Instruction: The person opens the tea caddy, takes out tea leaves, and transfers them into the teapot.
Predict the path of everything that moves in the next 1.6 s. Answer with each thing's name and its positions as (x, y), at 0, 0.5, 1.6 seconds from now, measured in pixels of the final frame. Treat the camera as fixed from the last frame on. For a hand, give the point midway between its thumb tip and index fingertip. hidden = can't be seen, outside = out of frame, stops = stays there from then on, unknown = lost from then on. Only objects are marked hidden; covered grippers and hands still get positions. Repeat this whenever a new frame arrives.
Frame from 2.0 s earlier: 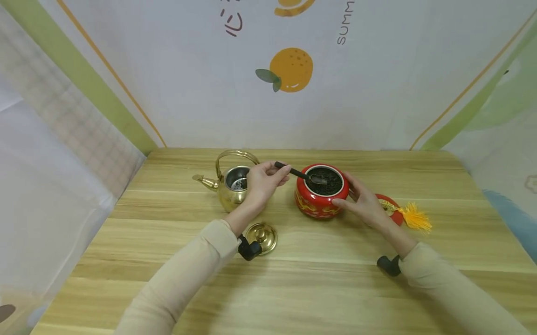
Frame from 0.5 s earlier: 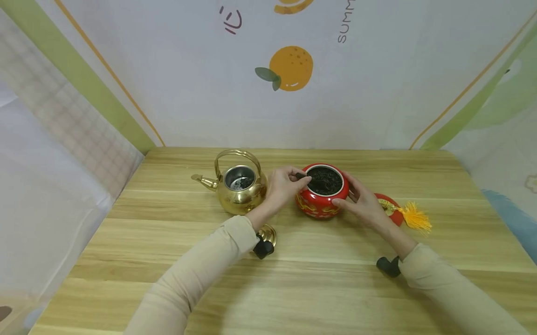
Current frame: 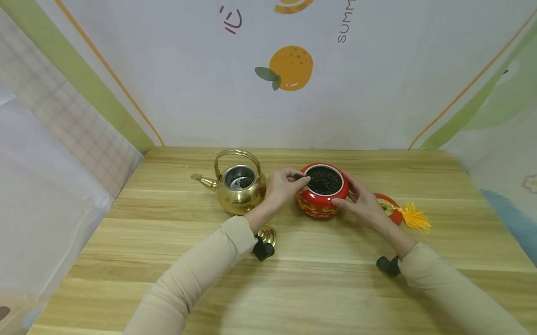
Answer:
left hand: (304, 178) (296, 178) (280, 174)

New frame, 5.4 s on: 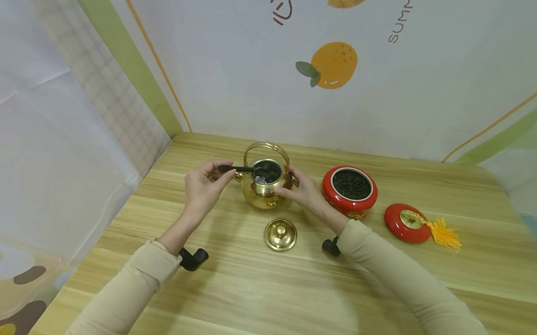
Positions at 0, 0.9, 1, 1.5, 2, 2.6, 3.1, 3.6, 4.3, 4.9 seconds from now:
dark wooden tea scoop: (243, 169) (192, 182) (190, 187) (196, 193) (207, 203) stops
brass teapot lid: (280, 234) (280, 234) (280, 234) (280, 234) (280, 234) (280, 234) (280, 234) (280, 234) (282, 234) (269, 227)
left hand: (229, 168) (173, 185) (172, 189) (182, 195) (193, 215) (197, 221) (201, 209) (256, 220) (280, 231) (267, 224)

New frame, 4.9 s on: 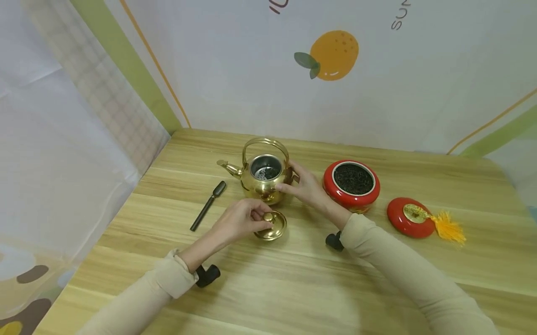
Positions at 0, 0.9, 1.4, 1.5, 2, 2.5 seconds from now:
brass teapot lid: (269, 224) (261, 166) (266, 166) stops
left hand: (267, 221) (252, 159) (260, 158) stops

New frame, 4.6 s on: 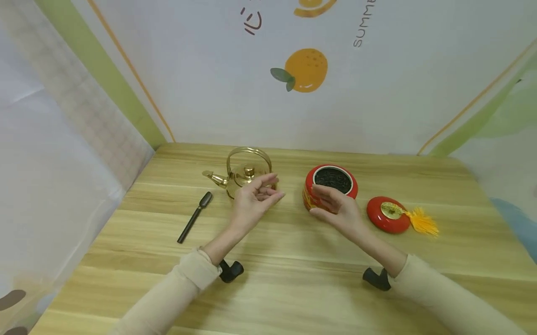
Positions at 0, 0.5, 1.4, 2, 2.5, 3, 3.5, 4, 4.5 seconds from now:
red caddy lid with yellow tassel: (388, 214) (388, 214) (388, 214) (389, 213) (388, 212) (388, 213) (389, 212) (386, 183) (349, 173)
left hand: (277, 186) (298, 189) (310, 186) stops
right hand: (309, 200) (350, 201) (388, 200) (394, 206) (391, 209) (392, 210) (393, 209) (390, 181) (351, 169)

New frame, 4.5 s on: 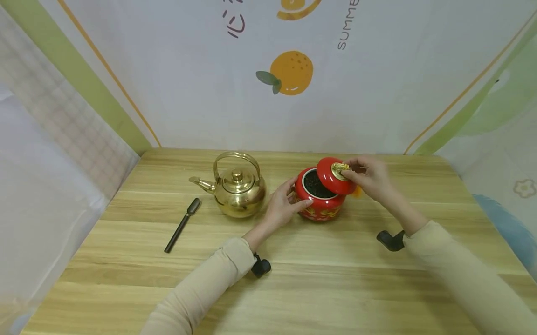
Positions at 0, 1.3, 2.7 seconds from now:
red caddy lid with yellow tassel: (336, 176) (320, 182) (320, 183)
right hand: (339, 170) (322, 176) (321, 176)

